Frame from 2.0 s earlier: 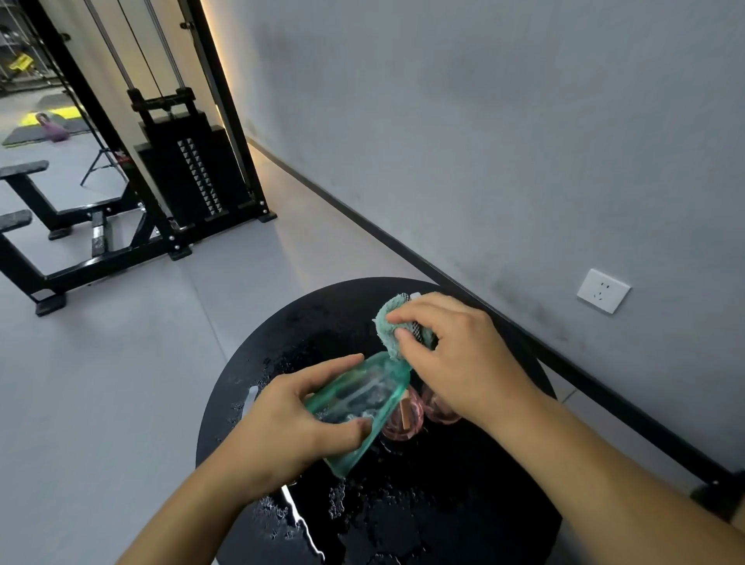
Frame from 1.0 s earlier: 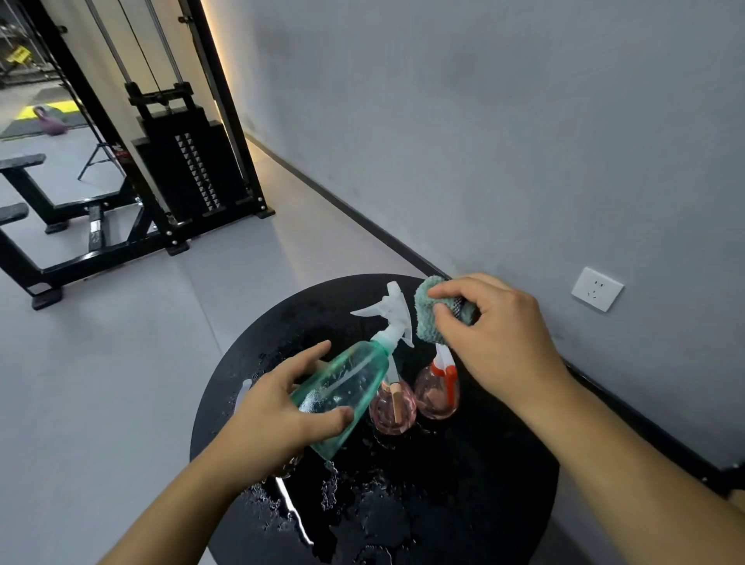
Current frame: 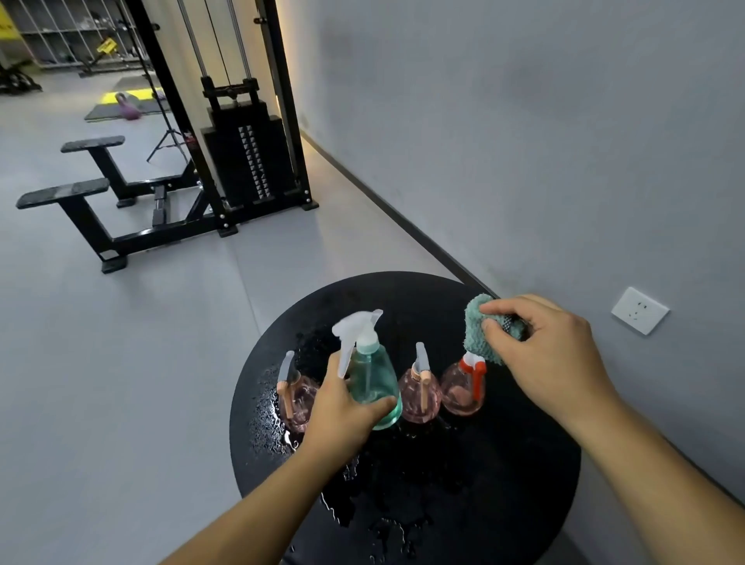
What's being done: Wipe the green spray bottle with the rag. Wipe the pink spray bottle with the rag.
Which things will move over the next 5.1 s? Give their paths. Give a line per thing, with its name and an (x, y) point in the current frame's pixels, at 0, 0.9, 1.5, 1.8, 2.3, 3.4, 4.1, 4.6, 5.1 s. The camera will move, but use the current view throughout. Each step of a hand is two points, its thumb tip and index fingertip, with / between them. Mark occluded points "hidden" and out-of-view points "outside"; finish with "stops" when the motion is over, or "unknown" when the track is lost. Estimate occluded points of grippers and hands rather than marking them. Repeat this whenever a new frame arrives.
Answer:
green spray bottle: (372, 375) (369, 382) (396, 391) stops
teal rag: (489, 327) (492, 331) (483, 337) (496, 339) (504, 339) (508, 336) (508, 337) (511, 329) (502, 322)
pink spray bottle with grey head and peach trigger: (419, 391) (419, 391) (419, 391) (419, 391) (425, 391) (422, 400) (428, 410) (421, 349) (391, 334)
left hand: (396, 405)/(367, 352) (377, 409)/(340, 378) (366, 405)/(324, 358) (392, 390)/(378, 349) (423, 377)/(429, 365) (433, 394)/(422, 380) (440, 401)/(427, 349) (404, 323)/(398, 311) (350, 295)/(358, 308)
right hand: (493, 324)/(482, 312) (497, 327)/(487, 315) (491, 333)/(480, 321) (504, 336)/(492, 323) (511, 335)/(501, 323) (516, 337)/(505, 325) (518, 337)/(504, 326) (520, 328)/(506, 315) (506, 324)/(494, 310)

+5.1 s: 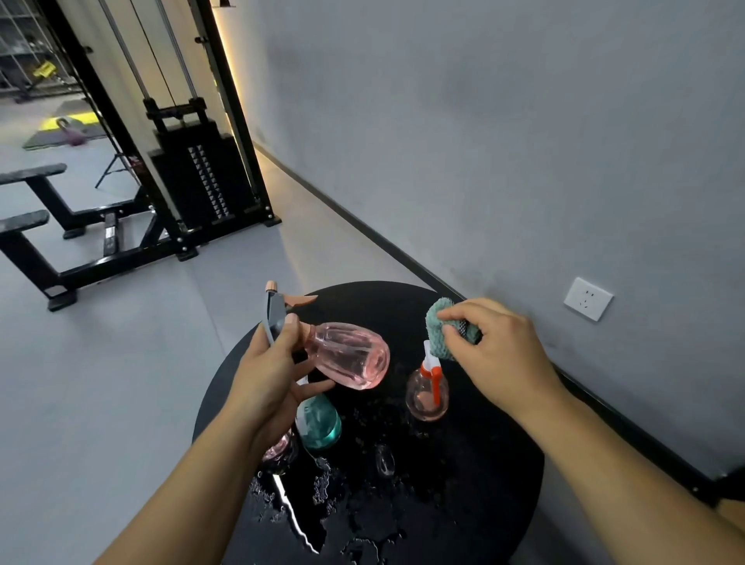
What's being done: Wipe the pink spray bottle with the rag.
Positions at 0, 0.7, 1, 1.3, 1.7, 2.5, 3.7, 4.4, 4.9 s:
teal rag: (447, 327) (372, 335) (366, 345) (370, 348) (381, 336) (390, 335) (367, 341) (407, 331) (388, 331)
pink spray bottle with grey head and peach trigger: (340, 351) (354, 352) (355, 356) (362, 364) (355, 347) (345, 336) (352, 348) (350, 330) (341, 330)
left hand: (295, 315)/(305, 328) (315, 311)/(339, 327) (326, 316)/(350, 330) (336, 325)/(356, 332) (310, 309)/(333, 325) (282, 305)/(309, 326) (325, 322)/(344, 329) (293, 304)/(314, 319) (280, 303)/(304, 317)
right hand: (451, 330)/(439, 317) (374, 333)/(366, 317) (364, 337)/(353, 321) (369, 330)/(360, 320) (382, 323)/(371, 311) (389, 330)/(379, 315) (374, 328)/(358, 317) (410, 319)/(395, 304) (391, 326)/(378, 308)

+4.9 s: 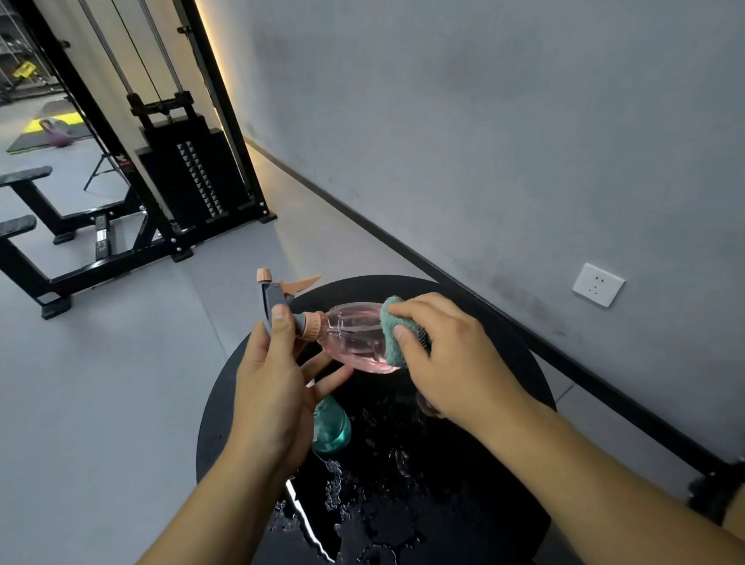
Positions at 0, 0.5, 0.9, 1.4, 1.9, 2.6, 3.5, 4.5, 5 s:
teal rag: (400, 331) (405, 332) (409, 331) (405, 329) (398, 329) (389, 345) (403, 340) (425, 342) (423, 338)
pink spray bottle with grey head and peach trigger: (352, 334) (352, 333) (349, 335) (351, 333) (344, 327) (361, 352) (374, 346) (369, 341) (374, 338)
left hand: (283, 307)/(310, 320) (294, 304)/(315, 312) (307, 311)/(309, 313) (300, 299)/(306, 310) (294, 309)/(298, 305) (330, 319)/(324, 304) (334, 314)/(325, 303) (319, 314)/(309, 303) (324, 316)/(315, 301)
right hand: (403, 326)/(389, 307) (404, 323)/(394, 302) (406, 317)/(395, 297) (407, 321)/(398, 302) (401, 326)/(393, 304) (390, 337)/(377, 325) (407, 335)/(393, 320) (423, 332)/(413, 319) (423, 328)/(412, 315)

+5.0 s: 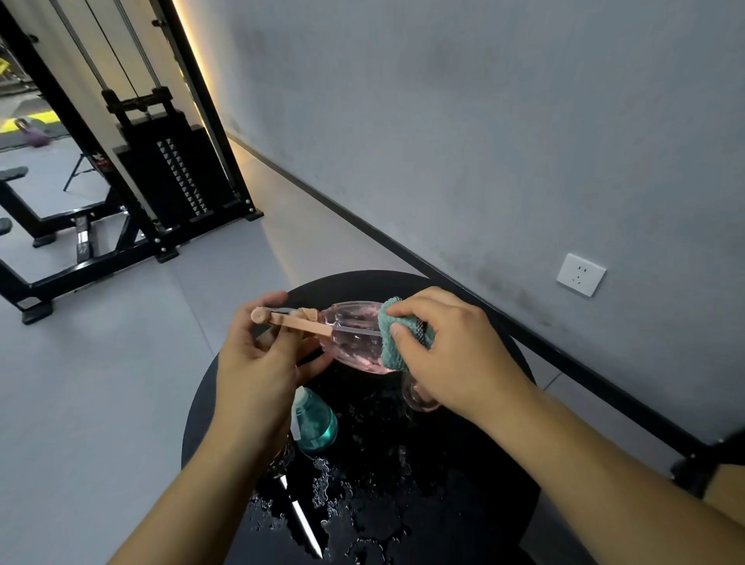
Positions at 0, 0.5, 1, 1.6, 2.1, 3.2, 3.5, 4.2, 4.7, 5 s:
teal rag: (400, 333) (398, 336) (386, 330) (405, 323) (414, 318) (399, 319) (389, 329) (382, 334) (396, 328) (396, 330)
left hand: (299, 314)/(289, 299) (298, 314)/(289, 302) (295, 315)/(286, 298) (288, 310)/(279, 293) (317, 338)/(290, 278) (303, 308)/(310, 290) (294, 310)/(317, 318) (282, 307)/(303, 314) (265, 301)/(288, 315) (266, 304)/(288, 312)
right hand: (400, 323)/(389, 310) (396, 326)/(384, 311) (388, 327)/(373, 310) (405, 313)/(390, 296) (412, 301)/(400, 286) (397, 303)/(388, 285) (386, 313)/(377, 301) (380, 323)/(369, 308) (393, 316)/(382, 304) (394, 319)/(383, 304)

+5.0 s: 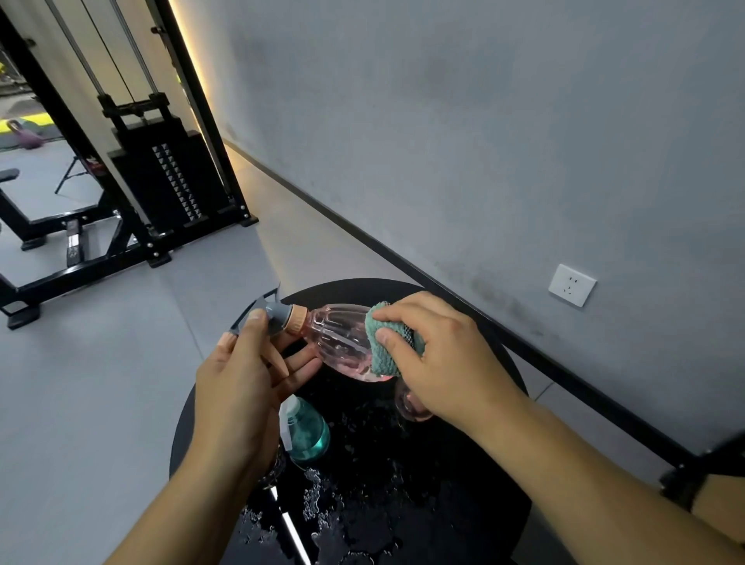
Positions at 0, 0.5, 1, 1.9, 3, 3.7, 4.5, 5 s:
teal rag: (390, 340) (394, 341) (380, 351) (397, 346) (384, 352) (394, 345) (350, 362) (354, 359)
pink spray bottle with grey head and peach trigger: (339, 338) (345, 341) (351, 355) (341, 341) (315, 347) (320, 340) (320, 354) (316, 354)
left hand: (260, 313)/(282, 322) (270, 315)/(289, 316) (292, 320)/(313, 325) (265, 315)/(282, 319) (271, 309)/(263, 322) (278, 310)/(262, 312) (301, 327)/(286, 327) (291, 327)/(282, 331)
right hand: (388, 329)/(377, 315) (390, 328)/(380, 317) (376, 337)/(364, 328) (390, 333)/(380, 322) (378, 334)/(372, 321) (385, 319)/(380, 308) (344, 352)/(335, 340) (347, 355)/(337, 340)

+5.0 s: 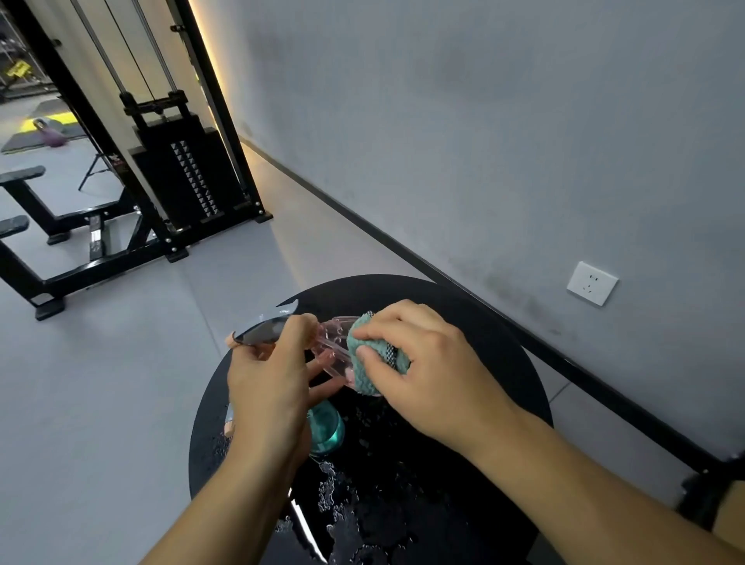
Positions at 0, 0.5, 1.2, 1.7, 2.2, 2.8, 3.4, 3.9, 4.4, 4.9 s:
teal rag: (374, 353) (387, 348) (392, 351) (392, 355) (401, 356) (403, 353) (412, 346) (416, 348) (380, 346) (400, 349)
pink spray bottle with grey head and peach trigger: (335, 347) (334, 343) (334, 343) (356, 362) (354, 355) (350, 352) (340, 334) (347, 332) (353, 345) (362, 349)
left hand: (312, 320)/(301, 324) (298, 314)/(299, 321) (296, 315)/(296, 322) (328, 323)/(318, 322) (321, 321)/(308, 314) (314, 316)/(305, 320) (286, 292)/(285, 297) (288, 299)/(309, 305) (320, 310)/(334, 310) (323, 313)/(335, 319)
right hand: (367, 349)/(357, 334) (385, 340)/(374, 325) (388, 338)/(376, 324) (388, 332)/(372, 326) (394, 335)/(380, 328) (397, 334)/(382, 326) (403, 315)/(395, 308) (411, 315)/(404, 307) (376, 337)/(366, 323) (394, 327)/(381, 318)

